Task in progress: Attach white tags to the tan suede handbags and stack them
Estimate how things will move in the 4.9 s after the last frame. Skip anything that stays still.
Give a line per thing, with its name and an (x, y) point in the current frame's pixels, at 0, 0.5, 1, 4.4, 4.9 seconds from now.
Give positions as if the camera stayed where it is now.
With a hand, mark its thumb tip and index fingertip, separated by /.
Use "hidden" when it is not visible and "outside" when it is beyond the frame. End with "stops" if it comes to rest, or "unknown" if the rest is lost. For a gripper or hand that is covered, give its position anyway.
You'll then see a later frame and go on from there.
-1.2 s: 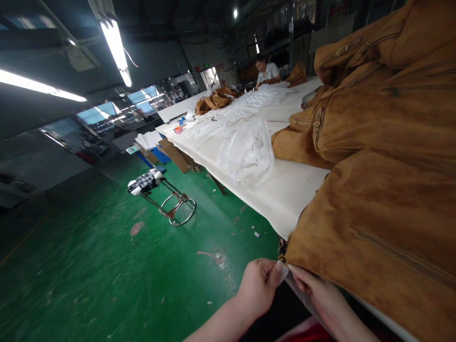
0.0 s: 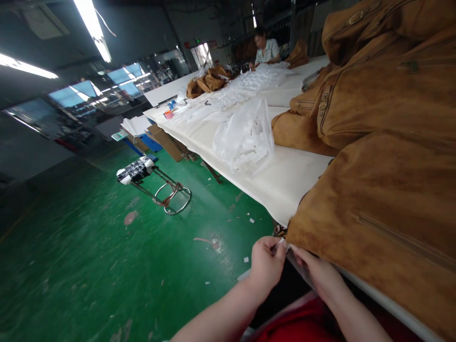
tan suede handbag: (381, 214) (393, 217) (404, 221) hidden (408, 248)
left hand: (285, 242)/(290, 257) (282, 245)/(284, 258) (284, 263)/(286, 257) unknown

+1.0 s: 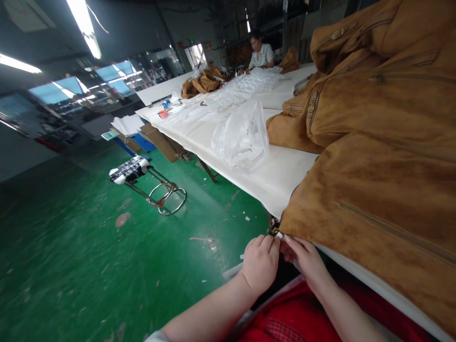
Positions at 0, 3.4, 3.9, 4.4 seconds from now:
tan suede handbag: (374, 204) hidden (379, 228) (406, 222)

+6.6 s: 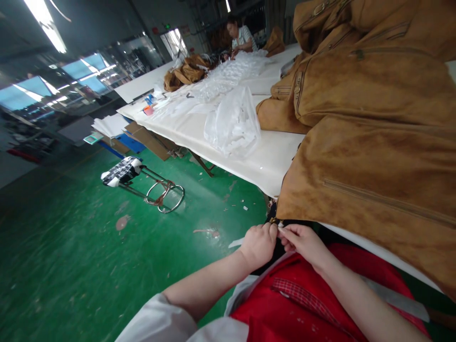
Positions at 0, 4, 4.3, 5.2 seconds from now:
tan suede handbag: (370, 190) (383, 174) (383, 174) (381, 193)
long white tag strip: (241, 242) hidden (320, 272) (272, 225)
left hand: (274, 239)/(277, 237) outside (334, 286)/(325, 281) (285, 229)/(270, 228)

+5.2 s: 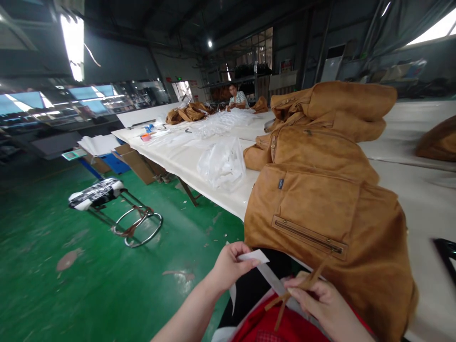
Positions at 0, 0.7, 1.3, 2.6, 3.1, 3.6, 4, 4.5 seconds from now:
tan suede handbag: (324, 228) (326, 226) (330, 226) (333, 224) (333, 222) (333, 219) stops
long white tag strip: (251, 257) (265, 273) (271, 277) (302, 286) (302, 282) (323, 266) (328, 259) (327, 253)
left hand: (261, 261)/(249, 262) (270, 282)/(263, 284) (279, 286)/(271, 286) (319, 276)/(302, 292) (321, 267)/(309, 282) (328, 258)/(326, 272) (325, 253)/(321, 270) (324, 249)/(319, 266)
right hand: (291, 286)/(284, 288) (317, 269)/(314, 273) (312, 273)/(308, 273) (339, 275)/(336, 257) (348, 264)/(337, 253) (354, 264)/(337, 251) (356, 264)/(350, 242) (358, 265)/(352, 245)

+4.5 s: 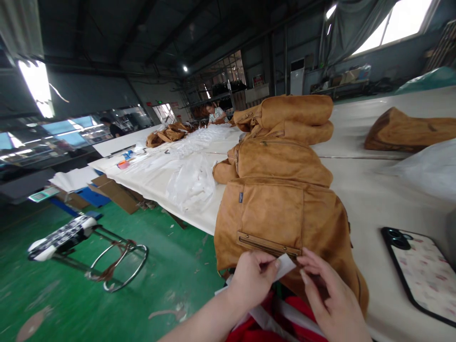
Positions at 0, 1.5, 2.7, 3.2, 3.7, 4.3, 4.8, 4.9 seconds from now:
tan suede handbag: (283, 228) (281, 230) (265, 232) (268, 232) (278, 233) (278, 228) stops
long white tag strip: (282, 267) (285, 256) (282, 260) (282, 261) (283, 265) (283, 267) (258, 324) (257, 325)
piece of clear tape: hidden hidden hidden outside (360, 283) (285, 268) hidden hidden
left hand: (279, 263)/(276, 283) (285, 276)/(288, 260) (277, 264)/(282, 275) (281, 264)/(281, 279) (282, 269)/(281, 285) (277, 261)/(280, 282) (285, 270)/(278, 291) (286, 269)/(279, 293)
right hand: (308, 275)/(304, 254) (289, 257)/(292, 278) outside outside (367, 303)/(368, 310) (280, 272)/(289, 291) (282, 279)/(284, 290) (280, 277)/(283, 290)

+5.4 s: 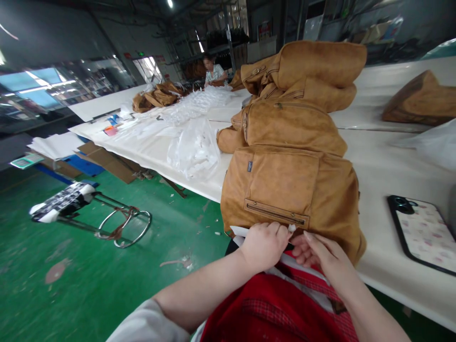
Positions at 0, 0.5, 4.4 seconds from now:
tan suede handbag: (292, 128) (292, 128) (276, 123)
right hand: (303, 233)/(293, 246) (292, 242)/(294, 256) (291, 123)/(293, 125)

